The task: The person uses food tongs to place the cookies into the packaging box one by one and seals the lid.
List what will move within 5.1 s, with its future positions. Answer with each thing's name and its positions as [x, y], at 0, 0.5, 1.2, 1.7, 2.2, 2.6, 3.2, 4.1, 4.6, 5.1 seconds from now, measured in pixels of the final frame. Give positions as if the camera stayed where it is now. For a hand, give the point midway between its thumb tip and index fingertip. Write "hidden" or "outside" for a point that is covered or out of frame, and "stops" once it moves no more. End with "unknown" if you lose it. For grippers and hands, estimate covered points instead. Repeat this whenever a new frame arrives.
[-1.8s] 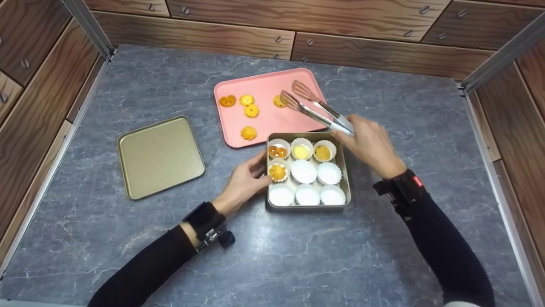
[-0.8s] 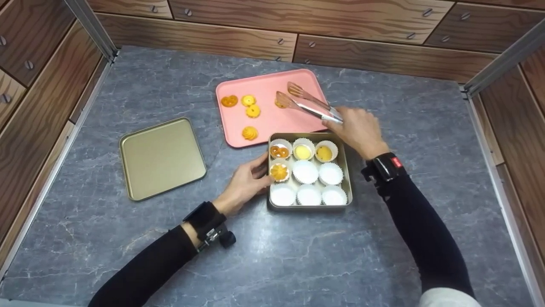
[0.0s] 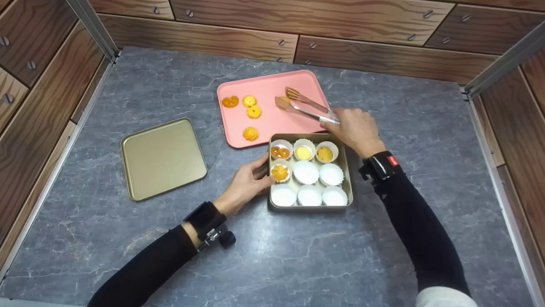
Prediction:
metal food tongs: [313, 110] [314, 111] [319, 110] [324, 116] [330, 125] [336, 134] [346, 152] [352, 179] [348, 180] [348, 169]
chocolate chip cookie: [283, 102] [285, 101] [289, 98] [293, 101] [294, 109] [297, 116] [302, 135] [306, 167] [304, 171] [304, 173]
right hand: [332, 128] [334, 128] [340, 130] [343, 134] [351, 143] [357, 151] [368, 167] [377, 194] [373, 194] [372, 183]

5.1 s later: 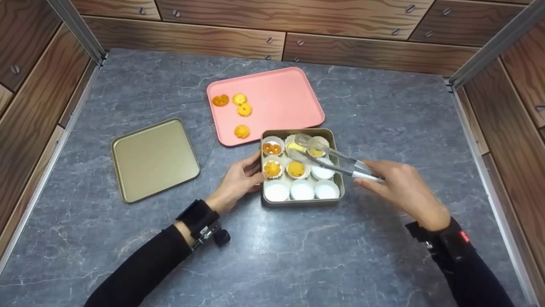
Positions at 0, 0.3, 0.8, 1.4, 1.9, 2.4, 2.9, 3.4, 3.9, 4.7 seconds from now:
metal food tongs: [339, 162] [333, 143] [299, 125] [282, 125] [275, 125] [274, 124] [283, 116] [286, 118] [291, 117] [320, 123]
orange swirl cookie: [242, 131] [242, 131] [242, 131] [242, 131] [242, 131] [243, 127] [251, 116] [253, 116] [255, 114] [280, 109]
right hand: [363, 175] [355, 158] [321, 141] [305, 137] [292, 130] [297, 135] [305, 127] [309, 130] [315, 132] [345, 139]

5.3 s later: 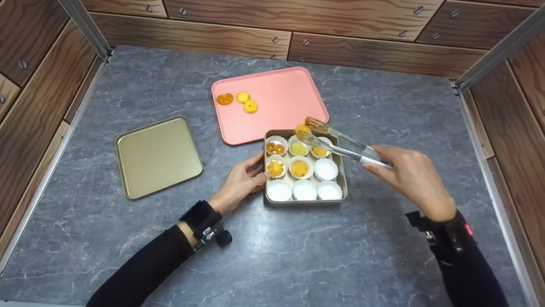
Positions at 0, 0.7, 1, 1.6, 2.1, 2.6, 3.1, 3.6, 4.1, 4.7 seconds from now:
metal food tongs: [351, 148] [375, 171] [374, 173] [377, 174] [374, 174] [375, 170] [347, 145] [318, 124] [298, 114] [286, 111]
orange swirl cookie: [303, 131] [325, 158] [324, 163] [326, 167] [325, 167] [323, 171] stops
right hand: [371, 162] [397, 186] [398, 188] [398, 185] [395, 185] [396, 181] [371, 158] [341, 139] [322, 133] [310, 128]

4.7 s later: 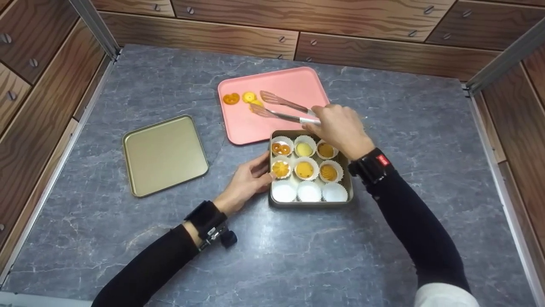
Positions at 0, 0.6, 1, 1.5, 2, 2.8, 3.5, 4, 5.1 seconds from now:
metal food tongs: [292, 112] [286, 109] [288, 110] [300, 111] [319, 123] [342, 154] [343, 178] [337, 189] [337, 178]
golden ring cookie: [256, 106] [256, 105] [259, 105] [266, 100] [283, 109] [296, 139] [291, 171] [285, 188] [282, 193]
right hand: [316, 128] [309, 127] [311, 128] [325, 132] [344, 142] [365, 168] [365, 188] [359, 196] [358, 187]

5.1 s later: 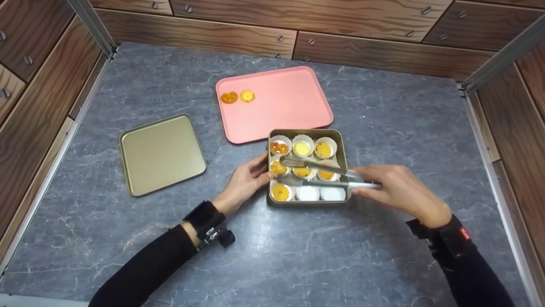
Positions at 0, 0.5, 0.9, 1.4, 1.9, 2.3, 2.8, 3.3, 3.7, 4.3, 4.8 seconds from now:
metal food tongs: [335, 177] [329, 137] [309, 115] [283, 108] [279, 102] [276, 102] [274, 104] [279, 102] [291, 103] [311, 120] [329, 143]
round yellow cookie: [247, 96] [247, 96] [247, 96] [247, 96] [247, 96] [247, 95] [248, 96] [253, 94] [261, 92] [273, 104] [287, 127]
right hand: [356, 186] [352, 151] [332, 131] [307, 124] [303, 120] [299, 121] [297, 123] [302, 123] [316, 126] [333, 140] [354, 156]

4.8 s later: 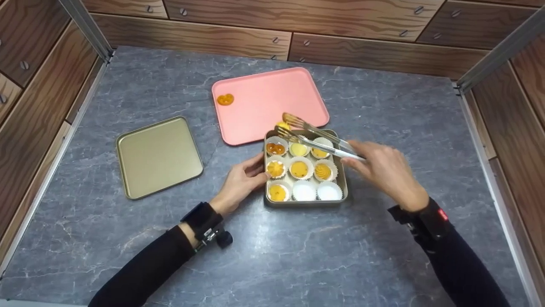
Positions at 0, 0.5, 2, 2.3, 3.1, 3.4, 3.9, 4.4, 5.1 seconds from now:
metal food tongs: [324, 143] [344, 156] [357, 187] [355, 186] [337, 149] [323, 132] [303, 116] [283, 109] [271, 103]
round yellow cookie: [283, 128] [296, 144] [303, 189] stops
right hand: [350, 156] [370, 167] [380, 193] [379, 192] [361, 163] [346, 148] [327, 133] [312, 126] [299, 119]

